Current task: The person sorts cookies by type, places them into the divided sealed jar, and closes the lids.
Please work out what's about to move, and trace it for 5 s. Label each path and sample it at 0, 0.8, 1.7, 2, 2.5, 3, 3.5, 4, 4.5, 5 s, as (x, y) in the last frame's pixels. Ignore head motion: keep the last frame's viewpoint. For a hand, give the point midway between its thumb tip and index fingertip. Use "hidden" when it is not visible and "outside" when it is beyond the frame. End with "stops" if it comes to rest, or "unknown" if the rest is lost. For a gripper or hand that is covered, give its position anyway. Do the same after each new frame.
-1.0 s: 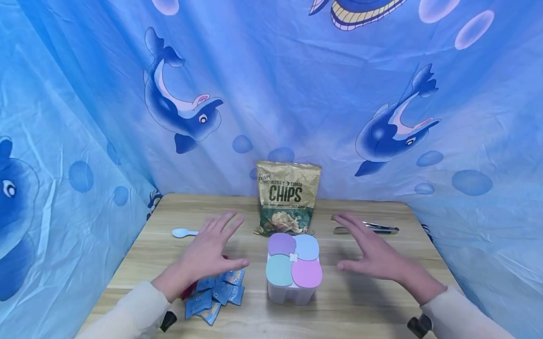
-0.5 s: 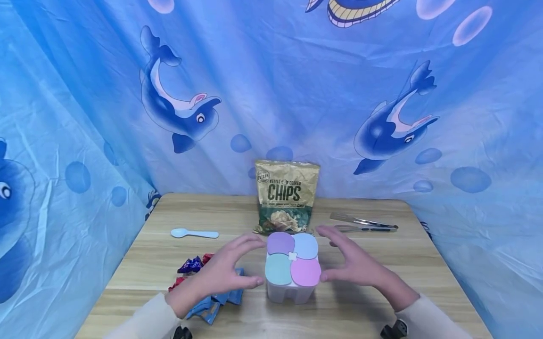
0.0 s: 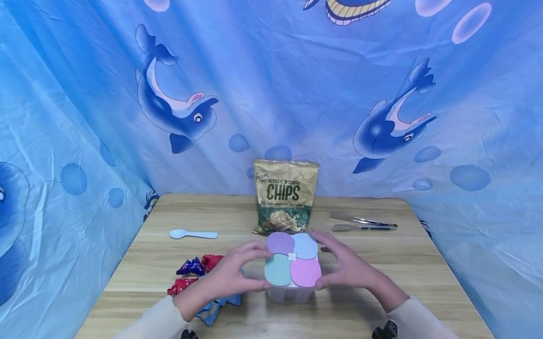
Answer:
left hand: (268, 273) (267, 276) (271, 262) (272, 254) (274, 250) (274, 250) (274, 250) (235, 240) (188, 251) (181, 265)
right hand: (308, 260) (306, 262) (306, 264) (307, 263) (305, 260) (295, 269) stops

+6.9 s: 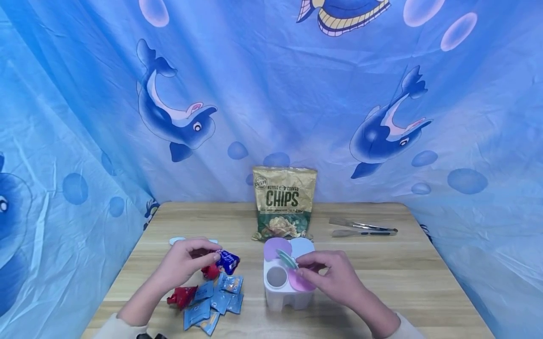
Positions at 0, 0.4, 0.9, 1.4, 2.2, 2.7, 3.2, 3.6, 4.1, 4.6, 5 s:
dark blue wrapped cookie: (227, 262) (252, 267) (273, 271) (278, 278) (275, 274) (276, 274) (278, 275) (279, 275) (277, 277) stops
left hand: (214, 255) (241, 257) (263, 259) (272, 272) (276, 276) (278, 276) (278, 278) (278, 283) (277, 281) (232, 249) (211, 254)

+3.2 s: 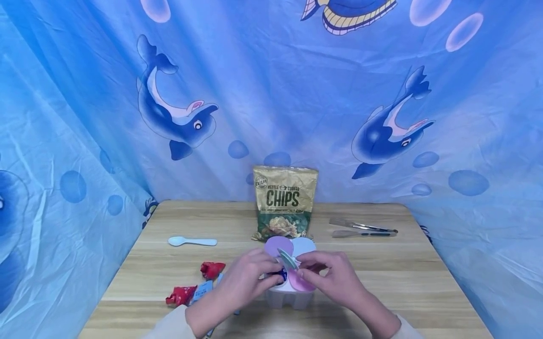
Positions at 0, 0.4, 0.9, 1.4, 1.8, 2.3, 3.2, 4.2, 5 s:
red wrapped cookie: (212, 270) (212, 270) (212, 270) (212, 270) (212, 270) (212, 270) (211, 270) (242, 258) (266, 268)
left hand: (279, 279) (279, 284) (278, 282) (232, 249) (210, 253) (205, 270) (202, 269) (233, 257) (259, 261)

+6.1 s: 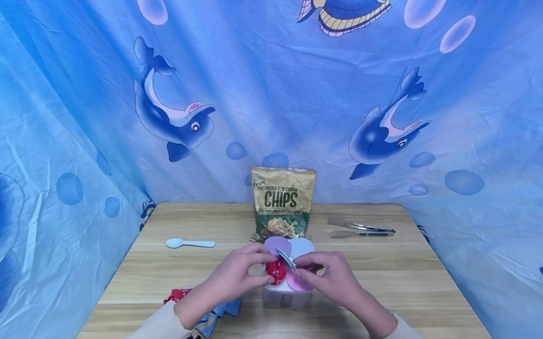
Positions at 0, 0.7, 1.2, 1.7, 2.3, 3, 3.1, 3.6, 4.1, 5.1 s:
red wrapped cookie: (177, 296) (177, 296) (177, 296) (177, 296) (180, 296) (182, 297) (182, 297) (181, 296) (178, 296) (178, 283)
left hand: (271, 273) (273, 278) (271, 280) (270, 281) (221, 268) (178, 287) (178, 290) (178, 297) (176, 299) (170, 285)

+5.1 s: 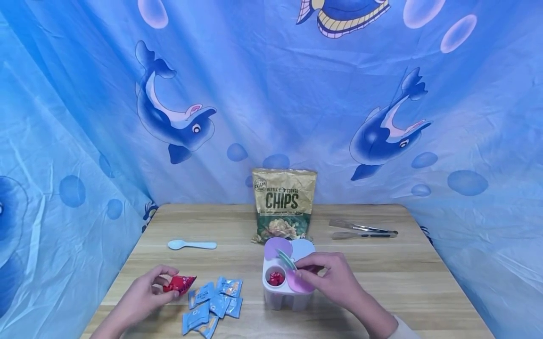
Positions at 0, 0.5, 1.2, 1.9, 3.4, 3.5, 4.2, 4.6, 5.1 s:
red wrapped cookie: (179, 284) (204, 264) (259, 265) (275, 273) (277, 278) stops
left hand: (171, 287) (197, 264) (254, 265) (273, 276) (274, 283) (273, 281) (271, 254) (281, 260) (271, 274)
right hand: (291, 273) (291, 274) (291, 273) (290, 273) (290, 274) (291, 274) (290, 275) (291, 275) (304, 277)

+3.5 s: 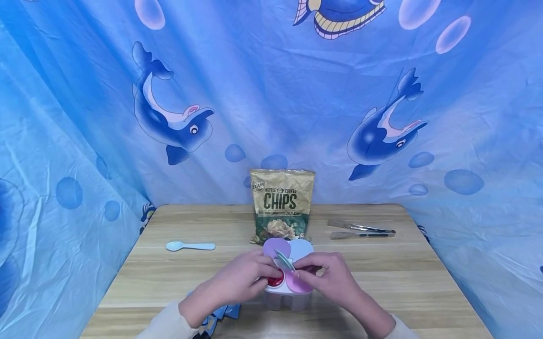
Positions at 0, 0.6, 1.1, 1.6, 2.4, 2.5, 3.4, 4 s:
left hand: (271, 281) (269, 254) (279, 260) (269, 274) (262, 258) (263, 259) (260, 264) (253, 299)
right hand: (289, 274) (289, 274) (289, 275) (303, 277) (306, 264) (304, 263) (305, 257) (312, 246)

